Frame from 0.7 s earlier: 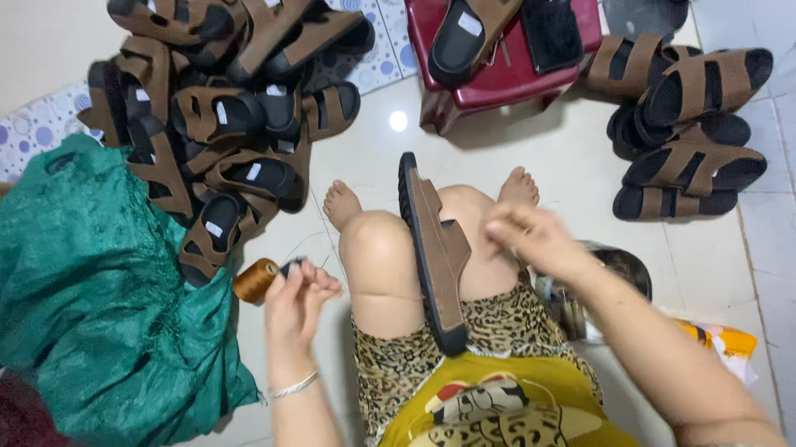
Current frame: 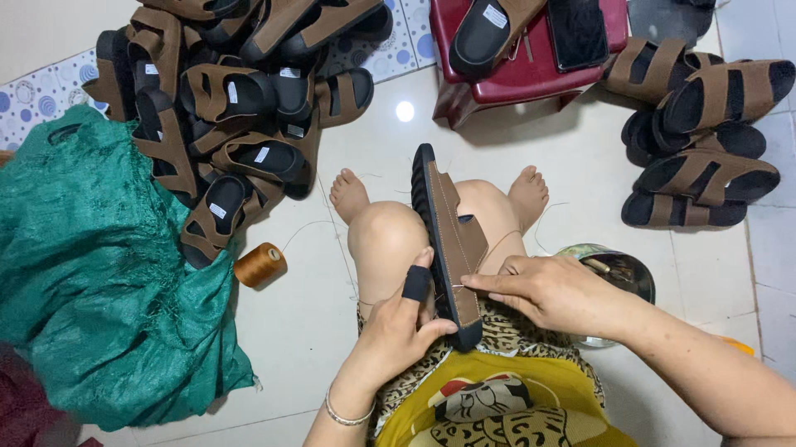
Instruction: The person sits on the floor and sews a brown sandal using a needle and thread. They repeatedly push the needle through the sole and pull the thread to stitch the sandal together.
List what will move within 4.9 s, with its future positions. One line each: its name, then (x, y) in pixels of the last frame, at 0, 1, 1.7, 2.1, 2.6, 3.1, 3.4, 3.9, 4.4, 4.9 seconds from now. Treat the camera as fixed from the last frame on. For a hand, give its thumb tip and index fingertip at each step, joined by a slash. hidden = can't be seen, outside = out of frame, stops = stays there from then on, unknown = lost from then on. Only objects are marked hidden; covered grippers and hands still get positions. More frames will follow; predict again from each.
sewing awl needle: (468, 287) (468, 286) (474, 288) (523, 277) (523, 272) (514, 260) (512, 275) (604, 194) (530, 282) (463, 285)
brown sewing thread: (490, 252) (449, 298) (454, 296) (463, 286) (412, 292) (415, 294) (412, 297) (384, 289) (432, 286) (393, 280)
left hand: (456, 326)/(425, 253) (423, 305)/(418, 308) (446, 304)/(444, 270) (412, 289)/(398, 274) (480, 307)/(479, 324) (485, 341)/(461, 351) (486, 356)/(482, 359) (435, 299)/(432, 286) (392, 267)/(417, 276) (278, 239)/(292, 228)
right hand: (499, 299)/(463, 282) (478, 292)/(463, 261) (499, 295)/(470, 268) (517, 286)/(495, 270) (499, 279)/(500, 291) (495, 258)/(488, 276) (489, 285)/(493, 299) (583, 175)/(582, 175) (505, 284)/(490, 251) (483, 262)/(476, 288)

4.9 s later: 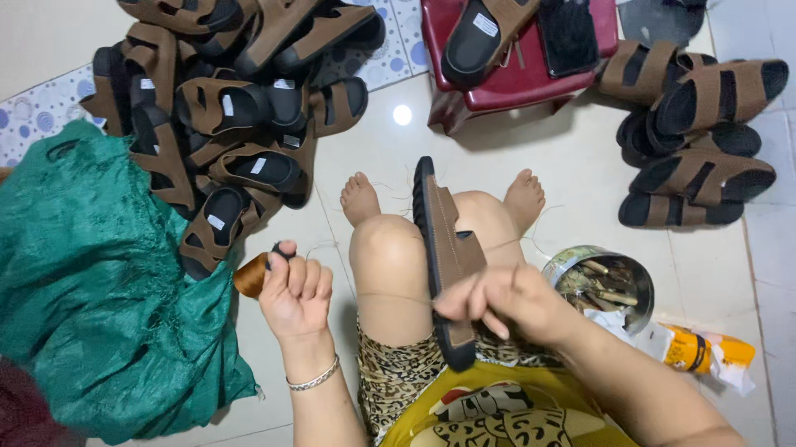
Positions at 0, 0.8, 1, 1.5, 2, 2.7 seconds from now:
sewing awl needle: (458, 298) (466, 294) (463, 293) (466, 292) (468, 293) (515, 278)
brown sewing thread: (388, 296) (489, 258) (489, 258) (489, 258) (447, 332) (462, 296)
left hand: (275, 254)/(288, 244) (446, 331)/(430, 277) (453, 334)/(429, 267) (463, 326)/(426, 264) (424, 364)/(438, 349) (449, 338)/(436, 355)
right hand: (477, 275)/(471, 300) (493, 308)/(462, 286) (492, 306)/(459, 287) (471, 307)/(476, 283) (482, 305)/(466, 271) (529, 285)/(506, 270)

